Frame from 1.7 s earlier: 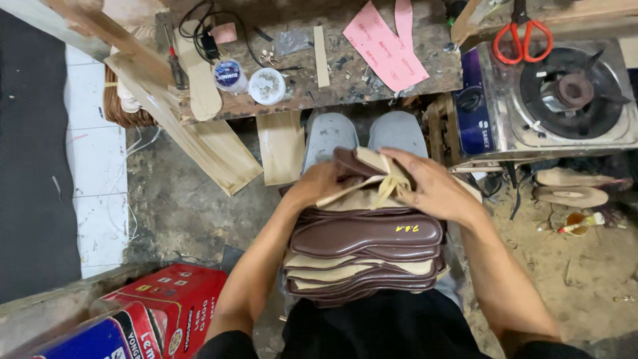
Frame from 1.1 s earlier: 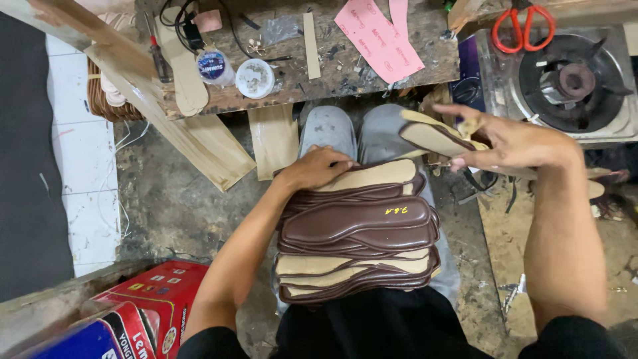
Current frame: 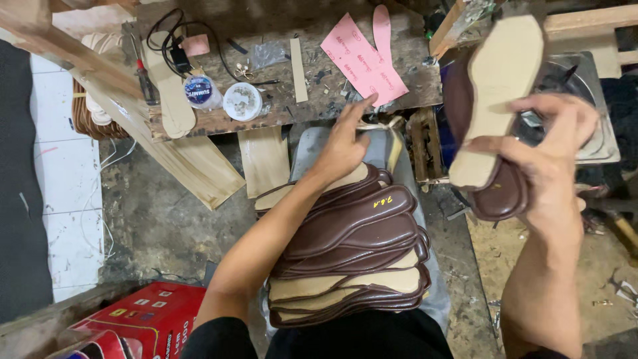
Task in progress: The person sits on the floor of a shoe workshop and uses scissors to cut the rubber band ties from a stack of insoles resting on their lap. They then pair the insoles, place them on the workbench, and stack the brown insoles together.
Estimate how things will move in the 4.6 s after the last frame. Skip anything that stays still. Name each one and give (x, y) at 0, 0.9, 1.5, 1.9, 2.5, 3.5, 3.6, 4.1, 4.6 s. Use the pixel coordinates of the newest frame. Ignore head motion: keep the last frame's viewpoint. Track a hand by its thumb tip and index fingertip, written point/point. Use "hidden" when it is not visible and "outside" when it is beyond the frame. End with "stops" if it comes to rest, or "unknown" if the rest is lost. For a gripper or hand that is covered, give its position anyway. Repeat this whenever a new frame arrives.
yellowish rubber band tie: (391, 130) (382, 119) stops
brown and beige insole: (496, 100) (333, 97) (398, 37) stops
brown and beige insole: (478, 150) (248, 96) (285, 83) (348, 30) (267, 31) stops
brown and beige insole: hidden hidden (324, 174) (324, 174) (325, 176) (312, 110) (318, 83) (311, 21) (291, 26)
brown and beige insole: hidden hidden hidden hidden hidden (278, 112) (280, 105) (224, 122) (248, 66)
left hand: (368, 142)/(373, 101) (268, 102)/(280, 90) (295, 109)/(286, 89) (319, 153)/(313, 131) (325, 197)/(320, 162) (305, 140)/(309, 128) (284, 123)/(289, 115) (208, 115)/(232, 106) (271, 123)/(239, 92)
right hand: (479, 173)/(478, 149) (354, 162)/(359, 131) (382, 82)/(387, 63) (357, 82)/(359, 81) (319, 167)/(301, 133) (338, 138)/(340, 125) (343, 122)/(341, 114) (286, 62)/(297, 44) (276, 119)/(275, 107)

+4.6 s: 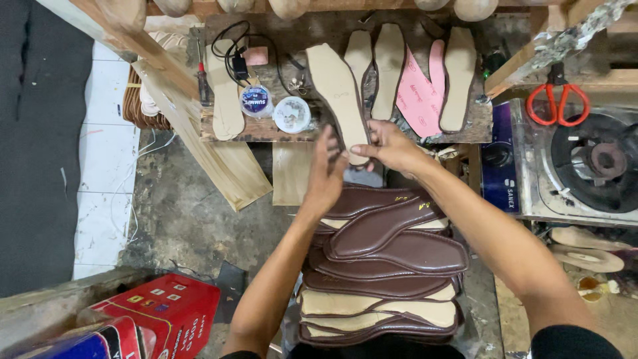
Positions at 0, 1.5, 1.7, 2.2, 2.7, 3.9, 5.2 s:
stack of brown and beige insoles: (382, 267) (383, 271) (389, 272) stops
brown and beige insole: (339, 100) (406, 75) (406, 75) (406, 75) (406, 75) hidden hidden
brown and beige insole: hidden (367, 210) (384, 205) (401, 147) (397, 159) (418, 81) (418, 81)
brown and beige insole: hidden hidden hidden hidden (362, 174) (350, 76) (377, 72)
brown and beige insole: hidden hidden hidden hidden hidden (375, 203) (388, 206)
left hand: (350, 153)/(324, 121) (334, 195)/(328, 177) (330, 182)/(330, 169) (378, 196)/(373, 162) (374, 182)/(374, 171) (348, 73)/(330, 54) (334, 190)/(334, 174)
right hand: (352, 149)/(350, 137) (401, 233)/(385, 187) (409, 223)/(414, 190) (431, 201)/(433, 170) (390, 214)/(403, 177) (425, 199)/(424, 177) (429, 215)/(427, 194)

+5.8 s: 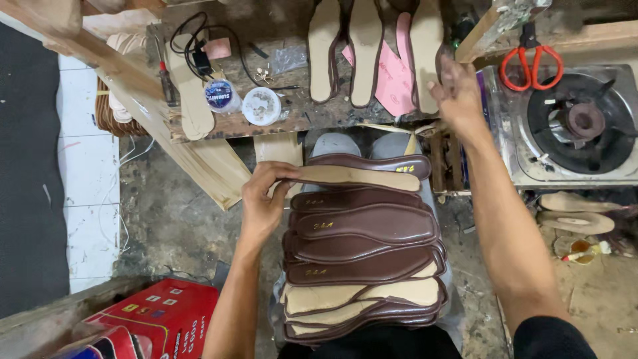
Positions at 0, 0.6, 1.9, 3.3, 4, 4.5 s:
stack of brown and beige insoles: (364, 254) (363, 246) (360, 275) (361, 259) (364, 255) (367, 242)
brown and beige insole: (323, 50) (323, 50) (323, 50) (323, 50) (323, 50) (319, 25)
brown and beige insole: (427, 55) (425, 40) stops
brown and beige insole: (357, 177) (367, 120) (358, 41) stops
brown and beige insole: hidden hidden (334, 138) (385, 96) (415, 62) (408, 44)
left hand: (286, 184)/(294, 172) (342, 158)/(337, 132) (356, 162)/(360, 151) (368, 192)/(367, 175) (354, 180)/(356, 160) (339, 57)/(312, 22)
right hand: (428, 89)/(433, 61) (400, 145)/(391, 131) (364, 180)/(364, 131) (395, 146)/(396, 134) (414, 91)/(417, 85) (400, 66)/(404, 60)

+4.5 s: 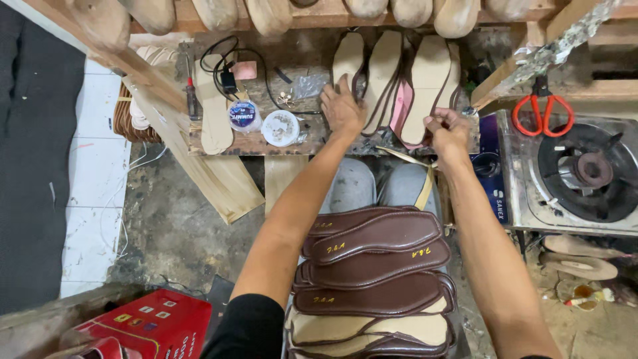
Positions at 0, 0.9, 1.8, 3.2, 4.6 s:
stack of brown and beige insoles: (374, 284) (374, 284) (374, 283) (373, 329) (373, 299)
brown and beige insole: (347, 68) (310, 76) stops
brown and beige insole: (452, 80) (452, 80) (451, 80) (445, 92) (445, 92)
brown and beige insole: (382, 78) (377, 65) (354, 82) stops
brown and beige insole: (427, 88) (423, 89) (396, 90) (396, 90) hidden
brown and beige insole: hidden hidden hidden (304, 204) (328, 158)
brown and beige insole: hidden hidden hidden (355, 283) (403, 89)
left hand: (365, 100)/(343, 66) (394, 100)/(377, 63) (377, 213)/(376, 188) (285, 244)/(304, 235) (335, 188)/(334, 168)
right hand: (424, 114)/(428, 108) (428, 109)/(431, 103) (423, 128)/(442, 99) (401, 291)/(392, 266) (412, 98)/(428, 75)

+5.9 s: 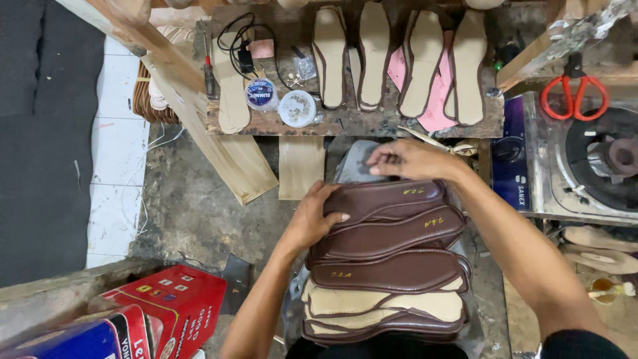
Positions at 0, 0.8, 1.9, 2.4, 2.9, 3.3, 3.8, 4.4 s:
stack of brown and beige insoles: (387, 264) (386, 281) (386, 281) (386, 281) (386, 281) (386, 281) (384, 285) (383, 288)
brown and beige insole: (384, 199) (391, 171) (398, 178) (386, 158) (406, 98) (382, 51) (382, 67) (382, 67)
brown and beige insole: (394, 232) (432, 169) (445, 175) (355, 151) (389, 87) hidden hidden hidden
left hand: (345, 219)/(342, 185) (377, 220)/(375, 190) (369, 196)/(356, 157) (383, 197)/(376, 167) (375, 177)/(374, 151) (361, 186)/(364, 164) (368, 253)/(367, 217) (363, 239)/(354, 200)
right hand: (374, 175)/(373, 166) (439, 194)/(441, 158) (408, 222)/(415, 185) (406, 213)/(429, 167) (410, 138)/(415, 113) (380, 82)/(394, 64) (411, 217)/(400, 196) (451, 260)/(441, 229)

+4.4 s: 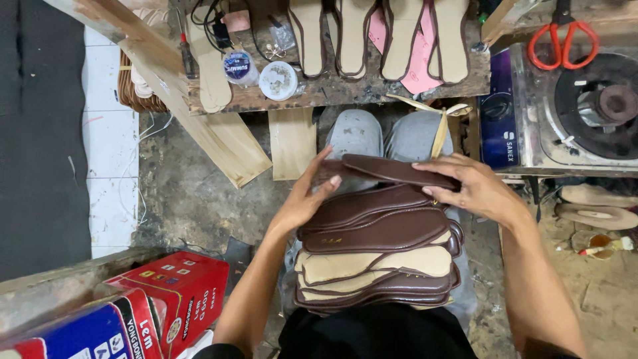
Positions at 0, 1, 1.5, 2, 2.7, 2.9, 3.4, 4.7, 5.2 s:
brown and beige insole: (394, 172) (379, 157) (351, 106) (327, 93) hidden hidden hidden hidden hidden
brown and beige insole: hidden (414, 118) (429, 96) (353, 99) outside outside (459, 30) stops
brown and beige insole: hidden hidden hidden hidden (374, 211) (374, 211) (381, 209) (381, 224) (426, 148)
brown and beige insole: hidden hidden hidden hidden (373, 182) (373, 182) (384, 176) (374, 204) (437, 171)
left hand: (339, 183)/(331, 147) (333, 130)/(331, 96) (354, 127)/(356, 106) (357, 121)/(346, 98) (343, 143)/(346, 127) (347, 145)/(352, 130) (374, 208)/(374, 174) (356, 224)/(362, 198) (348, 195)/(352, 170)
right hand: (427, 195)/(416, 166) (407, 188)/(402, 149) (427, 130)/(421, 109) (377, 155)/(371, 148) (440, 43)/(474, 8) (427, 46)/outside (388, 123)/(381, 102) (426, 248)/(404, 221) (469, 175)/(459, 164)

